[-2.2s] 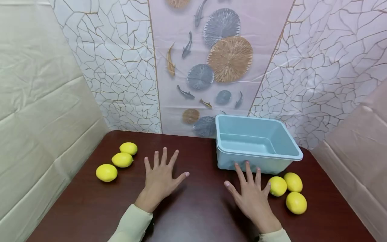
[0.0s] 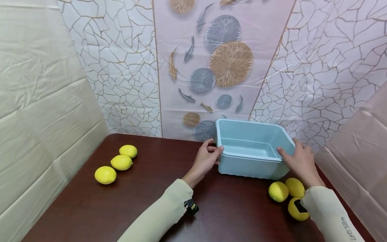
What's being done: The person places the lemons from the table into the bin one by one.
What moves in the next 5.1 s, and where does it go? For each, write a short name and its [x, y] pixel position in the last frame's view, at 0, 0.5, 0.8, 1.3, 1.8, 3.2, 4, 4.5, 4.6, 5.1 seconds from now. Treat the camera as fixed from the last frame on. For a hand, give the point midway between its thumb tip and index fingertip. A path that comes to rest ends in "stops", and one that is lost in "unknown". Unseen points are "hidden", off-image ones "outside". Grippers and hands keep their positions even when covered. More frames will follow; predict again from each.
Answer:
light blue plastic bin: [255, 149] [255, 149] [255, 149] [255, 150] [250, 150] [221, 154] [207, 158] [204, 162] stops
left hand: [221, 141] [224, 139] [224, 139] [225, 139] [219, 141] [187, 144] [172, 150] [169, 155] [168, 156] [167, 158]
right hand: [290, 142] [291, 144] [290, 145] [291, 145] [285, 146] [260, 151] [250, 158] [248, 161] stops

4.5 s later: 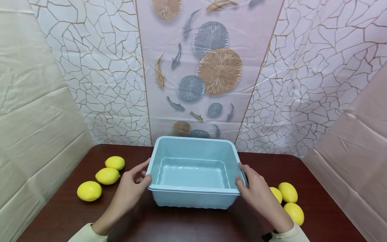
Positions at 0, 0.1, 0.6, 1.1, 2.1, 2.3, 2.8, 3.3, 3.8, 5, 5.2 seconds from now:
yellow lemon: [274, 196] [274, 196] [274, 196] [274, 196] [274, 196] [270, 196] [270, 198] [268, 198] [268, 189] [226, 157] [223, 158]
left hand: [156, 166] [156, 167] [155, 170] [155, 167] [159, 152] stops
right hand: [240, 170] [240, 171] [240, 173] [237, 172] [263, 185] [267, 192] [271, 197] [268, 198] [267, 187] [224, 157] [222, 157]

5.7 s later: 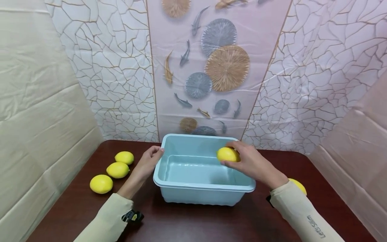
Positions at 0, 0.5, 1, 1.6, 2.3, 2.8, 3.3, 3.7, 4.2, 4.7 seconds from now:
yellow lemon: [228, 155] [217, 183] stops
left hand: [168, 150] [169, 150] [169, 151] [169, 151] [169, 151] [150, 153] [132, 166] [128, 170] stops
right hand: [227, 155] [233, 154] [242, 150] [246, 153] [245, 156] stops

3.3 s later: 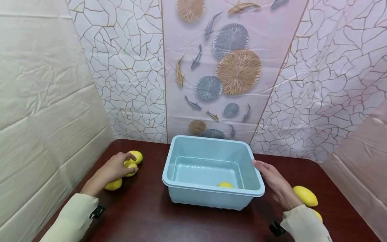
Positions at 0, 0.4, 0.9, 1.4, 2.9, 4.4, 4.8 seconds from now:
yellow lemon: [129, 168] [128, 168] [129, 169] [130, 167] [172, 149] [198, 175] [198, 175]
left hand: [141, 165] [137, 169] [137, 169] [138, 167] [181, 148] [198, 153] [196, 151]

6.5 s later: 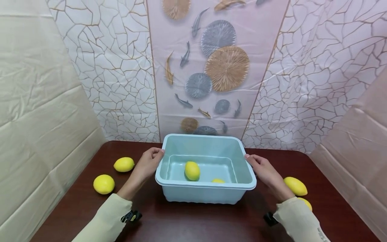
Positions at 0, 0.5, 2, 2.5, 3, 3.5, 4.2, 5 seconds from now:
yellow lemon: [295, 186] hidden [294, 181] [292, 173] [271, 159] [240, 148] [231, 148] [225, 156]
right hand: [247, 157] [267, 165] [292, 178] [291, 170] [270, 156] [240, 147] [232, 148] [229, 147]

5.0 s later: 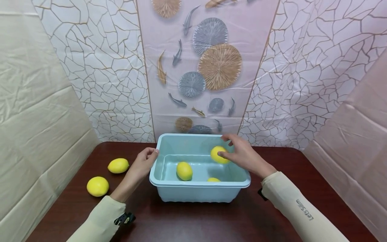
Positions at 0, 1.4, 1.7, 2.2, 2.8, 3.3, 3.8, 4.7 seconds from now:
yellow lemon: [220, 155] [211, 168] stops
left hand: [163, 151] [164, 151] [163, 151] [163, 151] [163, 150] [163, 150] [159, 150] [131, 160]
right hand: [224, 146] [242, 146] [244, 148] [242, 152] stops

